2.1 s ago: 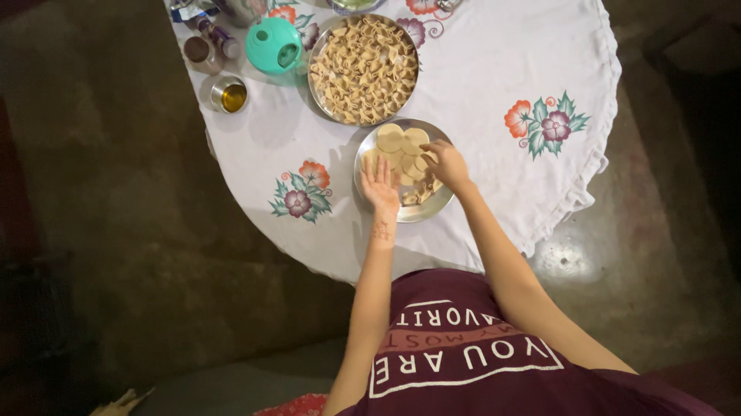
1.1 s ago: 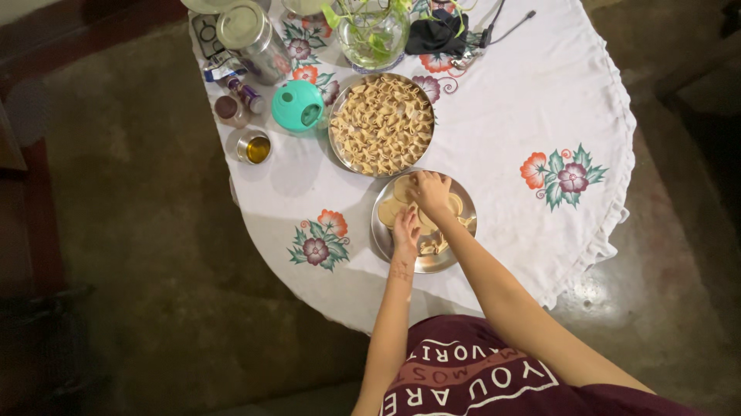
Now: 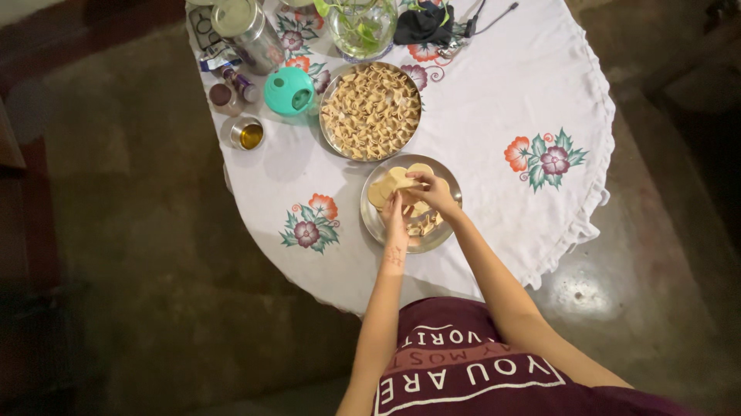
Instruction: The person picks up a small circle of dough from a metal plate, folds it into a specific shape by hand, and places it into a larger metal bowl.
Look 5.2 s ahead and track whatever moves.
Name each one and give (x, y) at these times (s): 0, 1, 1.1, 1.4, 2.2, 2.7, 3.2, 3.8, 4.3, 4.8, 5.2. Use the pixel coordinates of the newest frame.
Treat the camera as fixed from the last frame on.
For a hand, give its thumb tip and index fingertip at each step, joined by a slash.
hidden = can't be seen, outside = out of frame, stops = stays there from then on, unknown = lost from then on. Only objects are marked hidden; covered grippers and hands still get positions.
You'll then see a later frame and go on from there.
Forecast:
small dough circle: (402, 185) (408, 193) (408, 192) (416, 179) (408, 187) stops
right hand: (414, 191)/(409, 177) (415, 192)/(414, 189) (416, 191)/(414, 188) (426, 177)/(426, 170) (424, 172)/(414, 177) (411, 183)/(401, 182) (417, 178)/(409, 175) (421, 182)/(417, 176) (422, 181)/(417, 178) (420, 182)/(415, 179) (415, 186)/(412, 180)

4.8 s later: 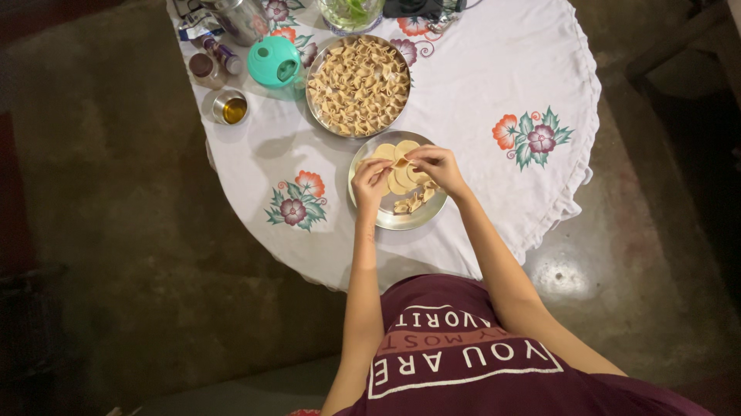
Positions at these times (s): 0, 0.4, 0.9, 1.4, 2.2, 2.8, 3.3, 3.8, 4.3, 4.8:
small dough circle: (401, 163) (398, 164) (398, 163) (397, 164) (393, 167) (392, 170) (396, 170) (391, 173) stops
left hand: (390, 168)/(390, 161) (390, 167)/(390, 157) (391, 167)/(392, 158) (393, 167)/(391, 158) (391, 170)/(380, 154) (387, 172)/(381, 166) (390, 169)/(387, 163) (351, 152)/(384, 125) (348, 153)/(380, 122) (346, 160)/(371, 127)
right hand: (413, 161)/(409, 158) (409, 165)/(405, 159) (405, 165)/(404, 161) (405, 164)/(403, 161) (403, 170)/(393, 162) (399, 169)/(396, 165) (403, 167)/(400, 163) (404, 172)/(396, 165) (403, 177)/(395, 169) (399, 171)/(385, 158)

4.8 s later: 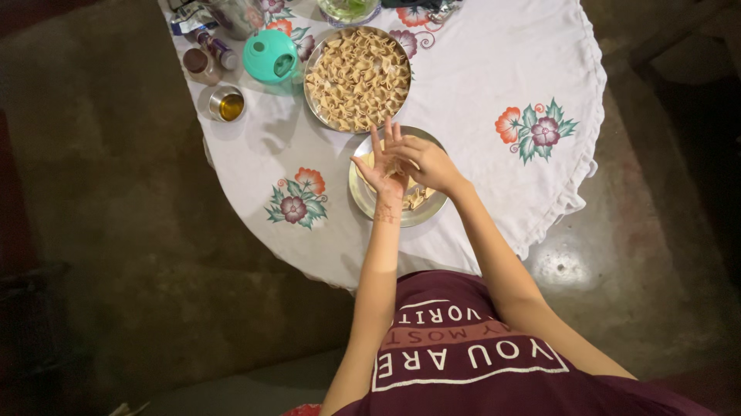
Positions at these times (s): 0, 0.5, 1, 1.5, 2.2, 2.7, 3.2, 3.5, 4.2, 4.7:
small dough circle: (393, 170) (389, 170) (387, 169) (386, 169) (373, 173) (385, 185) (381, 199) (384, 194) (385, 205) (385, 205)
left hand: (348, 157)/(373, 123) (342, 160)/(363, 124) (340, 160)/(362, 124) (342, 159)/(363, 124) (333, 167)/(354, 133) (310, 194)/(317, 167) (312, 195)/(320, 171) (340, 172)/(338, 158) (377, 163)/(367, 151) (376, 165)/(366, 162)
right hand: (402, 168)/(388, 154) (392, 176)/(389, 151) (392, 172)/(391, 156) (396, 167)/(395, 166) (387, 174)/(380, 165) (386, 187)/(391, 184) (384, 198)/(391, 196) (383, 198)/(391, 190) (410, 175)/(409, 162) (419, 164)/(416, 152)

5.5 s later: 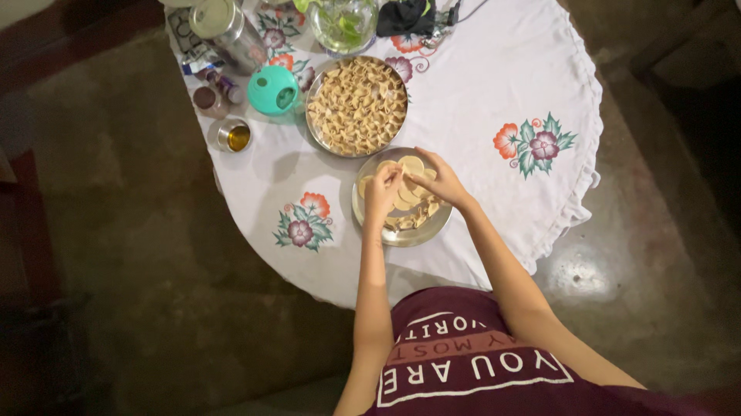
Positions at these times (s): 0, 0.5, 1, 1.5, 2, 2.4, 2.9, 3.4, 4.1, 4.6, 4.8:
left hand: (402, 171)/(401, 167) (393, 159)/(395, 152) (389, 169)/(393, 154) (395, 179)/(394, 171) (388, 169)/(385, 166) stops
right hand: (412, 178)/(418, 148) (417, 151)/(417, 150) (415, 159)/(409, 154) (409, 163)/(403, 160) (404, 167)/(396, 161) (404, 165)/(397, 159) (408, 163)/(402, 157) (415, 169)/(410, 164) (411, 170)/(409, 166) (412, 168)/(407, 155) (410, 168)/(407, 162)

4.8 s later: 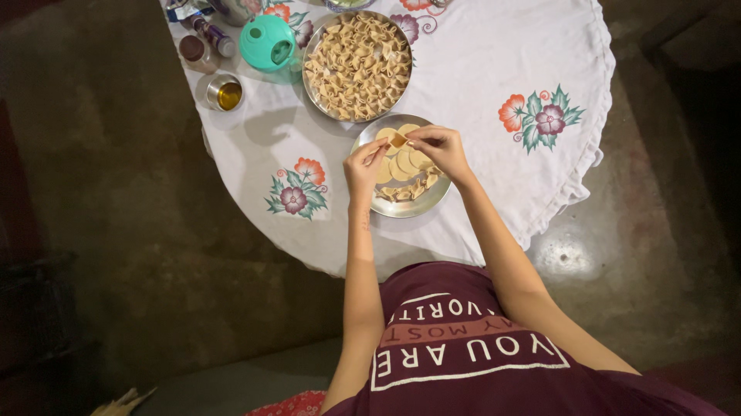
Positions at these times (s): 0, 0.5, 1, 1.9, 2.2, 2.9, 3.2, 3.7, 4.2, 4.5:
small dough circle: (398, 141) (397, 142) (397, 141) (394, 145) (395, 145) (394, 150) (386, 160) (380, 166) stops
left hand: (386, 146)/(385, 138) (389, 148)/(389, 138) (392, 147)/(386, 134) (393, 147)/(385, 133) (391, 149)/(383, 136) (390, 149)/(387, 137) (345, 146)/(370, 120) (337, 151)/(368, 116) stops
right hand: (412, 144)/(410, 137) (407, 147)/(405, 140) (405, 144)/(403, 137) (402, 149)/(393, 138) (402, 147)/(403, 144) (402, 148)/(401, 145) (394, 158)/(394, 153) (391, 166)/(389, 159) stops

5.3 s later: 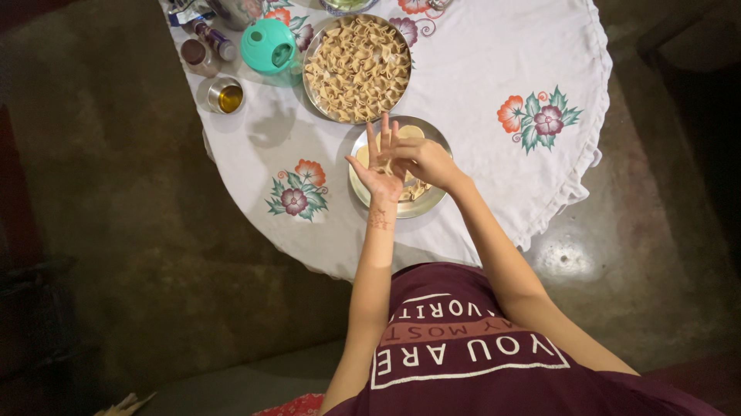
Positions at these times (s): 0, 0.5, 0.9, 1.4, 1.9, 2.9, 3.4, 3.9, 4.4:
small dough circle: (386, 169) (386, 167) (381, 163) (381, 165) (381, 165) (387, 163) (381, 163) (382, 164) (393, 153)
left hand: (341, 156)/(369, 122) (345, 153)/(374, 119) (337, 154)/(360, 118) (339, 156)/(361, 120) (338, 156)/(358, 121) (341, 156)/(362, 120) (339, 156)/(361, 121) (342, 152)/(362, 122) (348, 148)/(350, 138)
right hand: (402, 166)/(385, 155) (402, 165)/(382, 156) (393, 170)/(381, 149) (389, 175)/(383, 159) (388, 173)/(389, 159) (394, 161)/(397, 153) (394, 166)/(382, 159) (393, 165)/(393, 161) (394, 155)/(400, 151)

